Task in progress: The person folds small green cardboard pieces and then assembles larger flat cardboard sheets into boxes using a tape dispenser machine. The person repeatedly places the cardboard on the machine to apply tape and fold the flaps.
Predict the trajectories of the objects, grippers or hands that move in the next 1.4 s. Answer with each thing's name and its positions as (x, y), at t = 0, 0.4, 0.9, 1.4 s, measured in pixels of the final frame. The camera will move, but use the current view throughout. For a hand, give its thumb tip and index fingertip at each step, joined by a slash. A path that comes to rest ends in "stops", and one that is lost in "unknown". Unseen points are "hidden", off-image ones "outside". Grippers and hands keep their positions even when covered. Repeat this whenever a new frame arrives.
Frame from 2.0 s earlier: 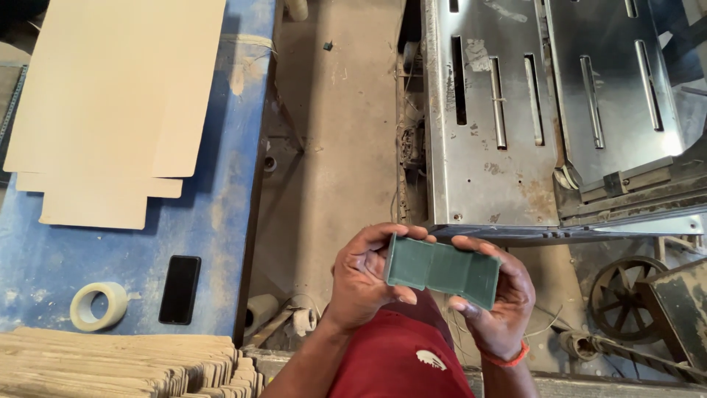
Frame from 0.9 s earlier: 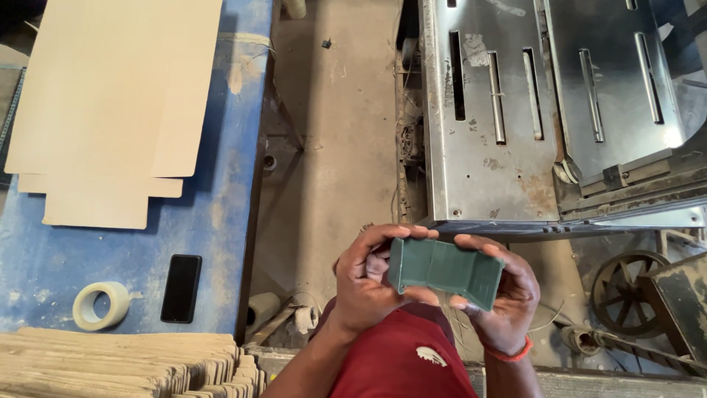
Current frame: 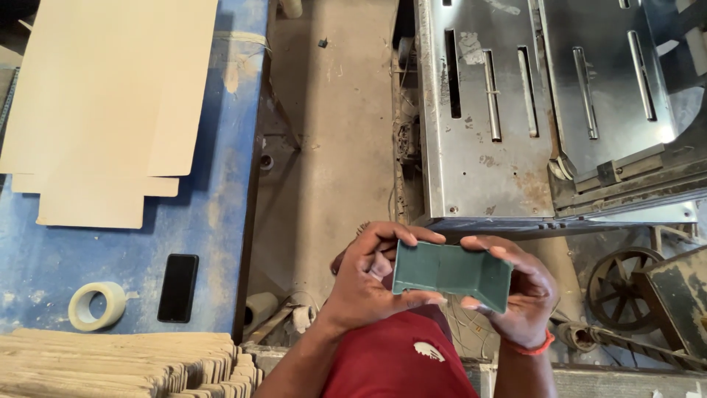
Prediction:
green corner protector: (418, 268) (415, 271) (415, 276) (412, 283)
left hand: (434, 303)/(409, 243) (434, 306)/(415, 246) (434, 309)/(413, 253) (434, 320)/(406, 263)
right hand: (465, 309)/(493, 251) (464, 310)/(493, 253) (463, 317)/(488, 257) (464, 324)/(485, 260)

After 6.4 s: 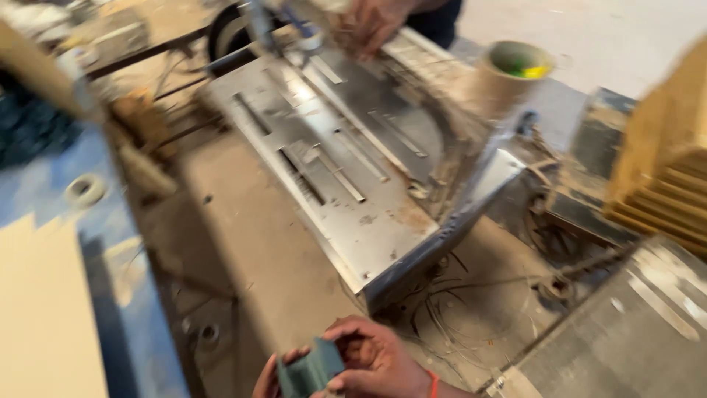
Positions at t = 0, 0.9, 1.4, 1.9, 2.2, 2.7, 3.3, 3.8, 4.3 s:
green corner protector: (296, 378) (302, 324) (311, 304) (316, 325) (301, 335) (307, 327) (306, 320) (307, 325) (287, 332)
green corner protector: (327, 359) (396, 272) (382, 286) (362, 305) (346, 320) (335, 318) (335, 310) (333, 314) (342, 321)
left hand: (271, 375)/(286, 355) (313, 354)/(289, 305) (316, 339)/(303, 299) (330, 353)/(309, 311) (316, 359)/(291, 320) (320, 354)/(297, 319) (320, 345)/(299, 313) (317, 349)/(295, 317) (298, 343)/(278, 322)
right hand: (337, 383)/(326, 338) (394, 277)/(381, 263) unknown

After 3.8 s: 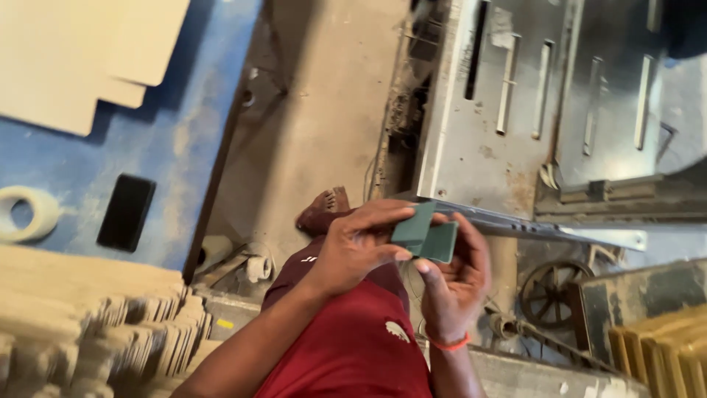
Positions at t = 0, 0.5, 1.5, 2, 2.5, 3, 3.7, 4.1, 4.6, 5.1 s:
green corner protector: (413, 228) (378, 204) (376, 209) (384, 210) (384, 198) (318, 148) (132, 146) (158, 187) (147, 194) (171, 196)
green corner protector: (441, 242) (427, 242) (667, 222) (663, 212) (672, 194) (412, 184) (259, 23) outside outside outside
left hand: (403, 256)/(409, 211) (379, 223)/(377, 186) (370, 214)/(369, 190) (377, 213)/(378, 190) (381, 208)/(378, 185) (327, 158)/(320, 142) (140, 140)/(135, 148) (160, 181)/(157, 190) (143, 193)/(143, 198) (170, 197)/(169, 201)
right hand: (418, 264)/(460, 216) (428, 259)/(456, 224) (646, 218)/(684, 223) (645, 212)/(681, 214) (652, 195)/(682, 195) (419, 190)/(431, 175) (267, 15)/(268, 14) outside outside outside

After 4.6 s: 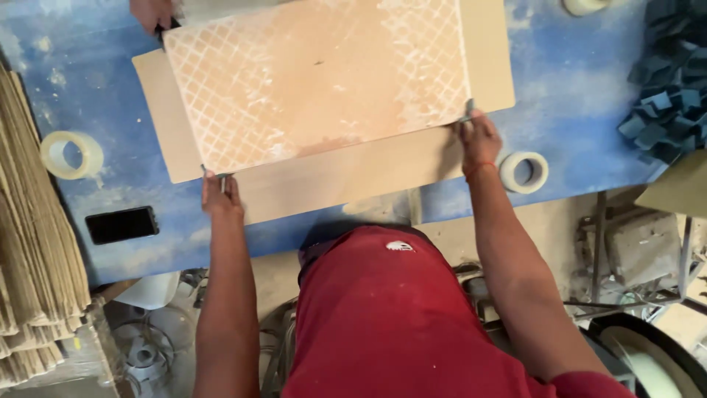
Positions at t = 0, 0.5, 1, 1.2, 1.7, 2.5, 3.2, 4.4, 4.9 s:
green corner protector: (213, 174) (225, 193) (228, 186) (233, 182) (224, 168) hidden hidden hidden hidden
green corner protector: (465, 115) (473, 121) (481, 127) (483, 125) (482, 124) hidden hidden hidden hidden
die-cut cardboard box sheet with yellow outside: (326, 88) (326, 88) (353, 98) (356, 90) (350, 76) outside (366, 16) (389, 172) (447, 260)
stack of beige tiles: (323, 77) (323, 77) (323, 77) (323, 77) (323, 77) (323, 77) (323, 77) (413, 174) (459, 269)
left hand: (210, 174)/(210, 169) (220, 196)/(221, 191) (231, 187)/(212, 202) (234, 181)/(224, 184) (231, 171)/(228, 168) (234, 29)/(163, 15) (263, 89)/(258, 72) outside (438, 121)/(432, 125)
right hand: (483, 114)/(481, 111) (480, 117)/(476, 115) (485, 128)/(511, 131) (486, 122)/(502, 120) (478, 128)/(484, 126) (437, 95)/(420, 76) (454, 92)/(478, 81) (448, 210)/(466, 192) (441, 358)/(460, 376)

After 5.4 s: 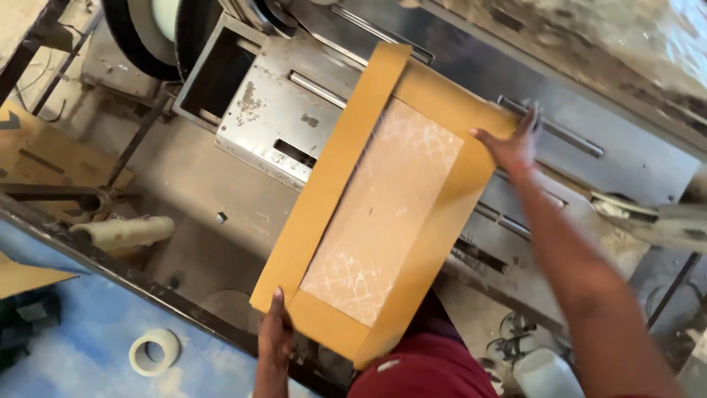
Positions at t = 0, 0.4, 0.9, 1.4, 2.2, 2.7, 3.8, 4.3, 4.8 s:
die-cut cardboard box sheet with yellow outside: (381, 210) (401, 219) (403, 225) (402, 226) (419, 182) (460, 118) (425, 95) (370, 99) hidden
stack of beige tiles: (380, 212) (411, 228) (413, 245) (409, 248) (424, 186) (467, 117) (423, 97) (384, 84) hidden
left hand: (278, 292)/(275, 287) (334, 239)/(315, 208) (341, 237)/(321, 206) (304, 278)/(283, 265) (313, 253)/(282, 249) (370, 169)/(349, 154) (365, 224)/(348, 203) (279, 330)/(266, 326) outside
right hand: (469, 147)/(514, 108) (450, 208)/(492, 191) (455, 200)/(495, 182) (458, 197)/(492, 182) (462, 196)/(498, 178) (459, 199)/(503, 183) (429, 208)/(464, 161) (366, 207)/(382, 176) outside

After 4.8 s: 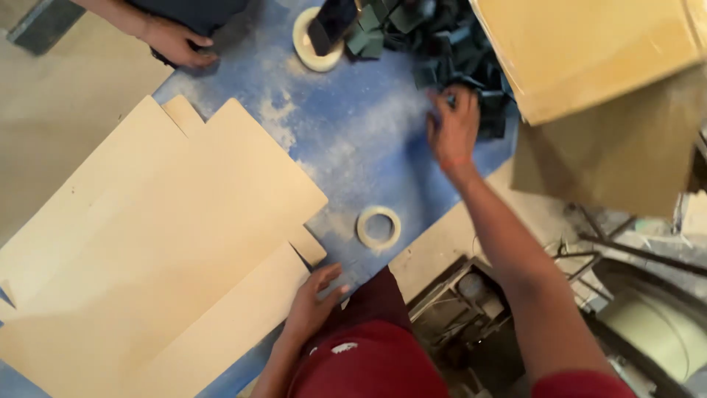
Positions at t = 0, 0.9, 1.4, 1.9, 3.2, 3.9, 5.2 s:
green corner protector: hidden hidden (419, 123) (200, 381) outside outside outside
green corner protector: hidden hidden (433, 115) (250, 373) (405, 315) (364, 332) (313, 319)
left hand: (346, 290)/(340, 267) (305, 284)/(299, 266) (305, 312)/(297, 281) outside/(203, 364) outside outside outside
right hand: (431, 118)/(430, 97) (435, 104)/(434, 101) (438, 122)/(429, 118) (253, 372)/(248, 361) (402, 317)/(409, 310) (371, 337)/(370, 326) (313, 326)/(319, 312)

